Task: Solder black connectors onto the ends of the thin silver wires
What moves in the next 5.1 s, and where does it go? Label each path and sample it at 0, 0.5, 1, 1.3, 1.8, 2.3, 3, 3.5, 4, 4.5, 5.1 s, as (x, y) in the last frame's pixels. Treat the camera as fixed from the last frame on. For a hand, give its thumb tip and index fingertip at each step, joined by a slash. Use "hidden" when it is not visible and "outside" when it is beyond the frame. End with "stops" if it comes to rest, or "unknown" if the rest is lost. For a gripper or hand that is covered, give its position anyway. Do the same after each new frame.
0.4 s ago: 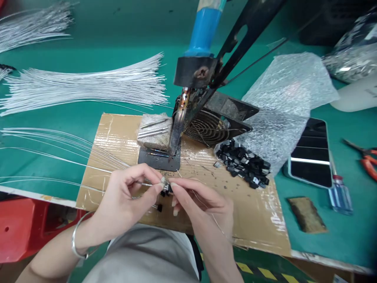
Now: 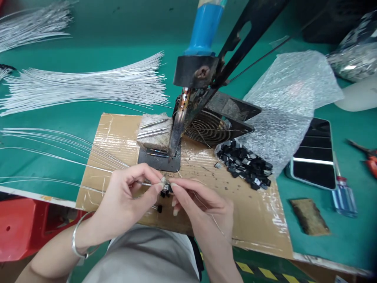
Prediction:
pair of thin silver wires: (80, 164) (82, 159) (85, 154) (85, 151) (85, 149) (84, 148) (83, 148) (81, 149) stops
small black connector: (168, 186) (171, 183) (172, 170) (172, 166) (171, 163) stops
strand of solder wire: (212, 215) (214, 216) (205, 209) (204, 203) (204, 201) (205, 200) (205, 200) (205, 201) (205, 202) stops
left hand: (162, 183)/(162, 192) (166, 179)/(164, 187) (165, 169)/(164, 176) (165, 165)/(164, 171) (164, 164)/(165, 169) (162, 161)/(164, 166) stops
right hand: (172, 185)/(168, 182) (198, 183)/(188, 165) (189, 182)/(188, 195) (184, 176)/(187, 192) (183, 173)/(186, 187) (182, 171)/(186, 185) (183, 171)/(187, 186) (183, 171)/(187, 186) (182, 174)/(186, 186) stops

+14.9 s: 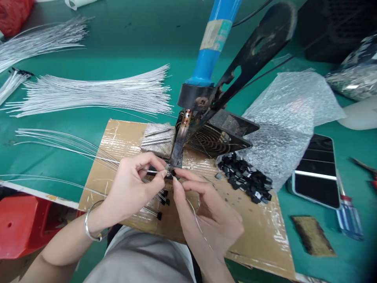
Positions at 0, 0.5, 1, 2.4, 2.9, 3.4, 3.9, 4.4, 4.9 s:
strand of solder wire: (196, 217) (196, 217) (196, 216) (200, 206) (208, 211) (201, 216) stops
right hand: (176, 185)/(178, 189) (177, 185)/(177, 189) (177, 185)/(177, 189) (202, 180)/(197, 180) (197, 186)/(195, 198) (181, 187)/(186, 196) stops

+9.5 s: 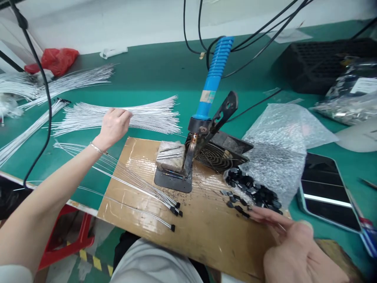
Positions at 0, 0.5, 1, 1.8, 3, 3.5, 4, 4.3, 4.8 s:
strand of solder wire: hidden hidden (210, 250) (214, 252) (245, 258) (216, 234) (218, 234) (221, 234) (218, 234)
pair of thin silver wires: hidden (100, 130) (109, 175) (108, 179) (113, 177) stops
left hand: (130, 116)/(133, 120) (119, 129)/(123, 133) (132, 184)/(139, 185) (138, 194)/(148, 195) (177, 209)/(175, 217) (179, 207)/(175, 216) (180, 208)/(176, 218) (181, 212)/(175, 223) (178, 207)/(174, 218)

